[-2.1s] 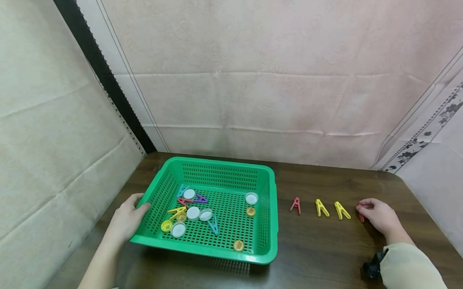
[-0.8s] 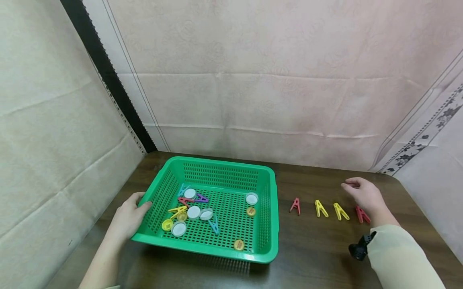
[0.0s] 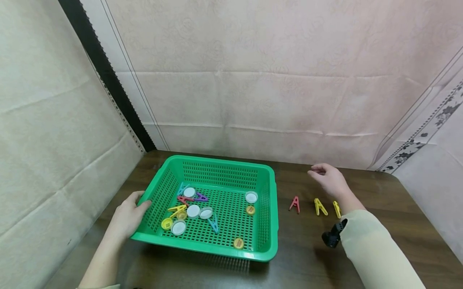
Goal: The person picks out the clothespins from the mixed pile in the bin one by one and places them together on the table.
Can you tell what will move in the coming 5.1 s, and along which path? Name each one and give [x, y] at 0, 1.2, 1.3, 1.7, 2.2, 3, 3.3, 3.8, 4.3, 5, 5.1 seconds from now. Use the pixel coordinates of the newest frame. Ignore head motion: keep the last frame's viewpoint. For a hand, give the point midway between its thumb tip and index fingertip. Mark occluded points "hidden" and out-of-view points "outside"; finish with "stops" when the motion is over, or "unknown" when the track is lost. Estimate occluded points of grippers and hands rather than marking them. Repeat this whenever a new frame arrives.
right hand: [308, 170] [267, 163] [263, 162] [255, 163] [245, 162] [224, 177] [220, 184] [214, 205] [211, 216] stops

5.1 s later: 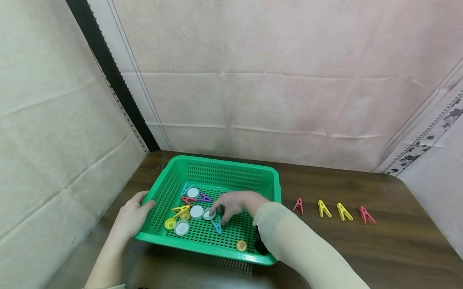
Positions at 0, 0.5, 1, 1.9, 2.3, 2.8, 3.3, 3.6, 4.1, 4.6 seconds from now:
blue clothespin: [218, 226] [217, 226] [217, 228] [216, 226] [215, 221] [215, 213] [214, 203] [216, 198] [228, 194] [246, 196]
white bottle cap: [208, 214] [209, 215] [207, 216] [199, 222] stops
right hand: [212, 220] [211, 221] [206, 222] [200, 220] [200, 211] [207, 205] [214, 198] [217, 195] [229, 192] [248, 193]

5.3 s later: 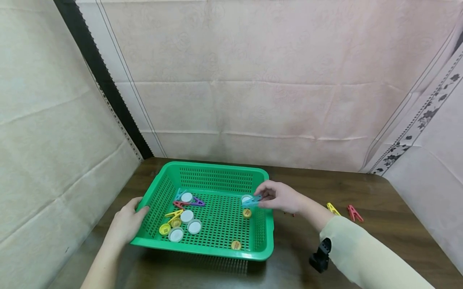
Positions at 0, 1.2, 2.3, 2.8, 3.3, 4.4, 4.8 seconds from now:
blue clothespin: [252, 201] [273, 208] [294, 220] [295, 228] stops
right hand: [255, 200] [278, 209] [296, 223] [297, 230] [294, 233] [292, 235] [290, 235]

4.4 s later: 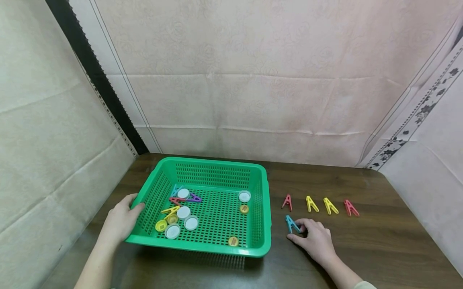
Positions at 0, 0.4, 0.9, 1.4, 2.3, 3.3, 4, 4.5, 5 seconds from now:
right hand: [289, 230] [288, 231] [286, 231] [291, 223] [281, 189] [253, 172] [240, 169] [230, 171] [225, 166]

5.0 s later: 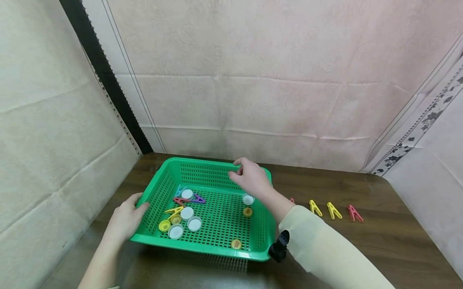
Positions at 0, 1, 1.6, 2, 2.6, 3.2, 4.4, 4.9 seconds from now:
right hand: [230, 168] [212, 169] [204, 177] [198, 180] [196, 186] [197, 187] [196, 193] [195, 196]

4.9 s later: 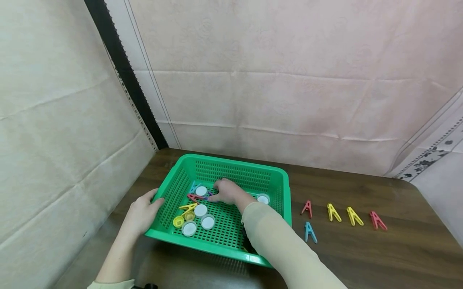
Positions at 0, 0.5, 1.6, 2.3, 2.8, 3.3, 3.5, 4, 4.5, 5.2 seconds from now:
purple clothespin: [210, 196] [209, 195] [208, 196] [208, 192] [209, 189] [218, 181] [221, 180] [229, 176] [245, 177] [270, 179]
right hand: [209, 194] [206, 197] [204, 200] [202, 198] [203, 193] [210, 185] [214, 183] [224, 177] [242, 173] [271, 180]

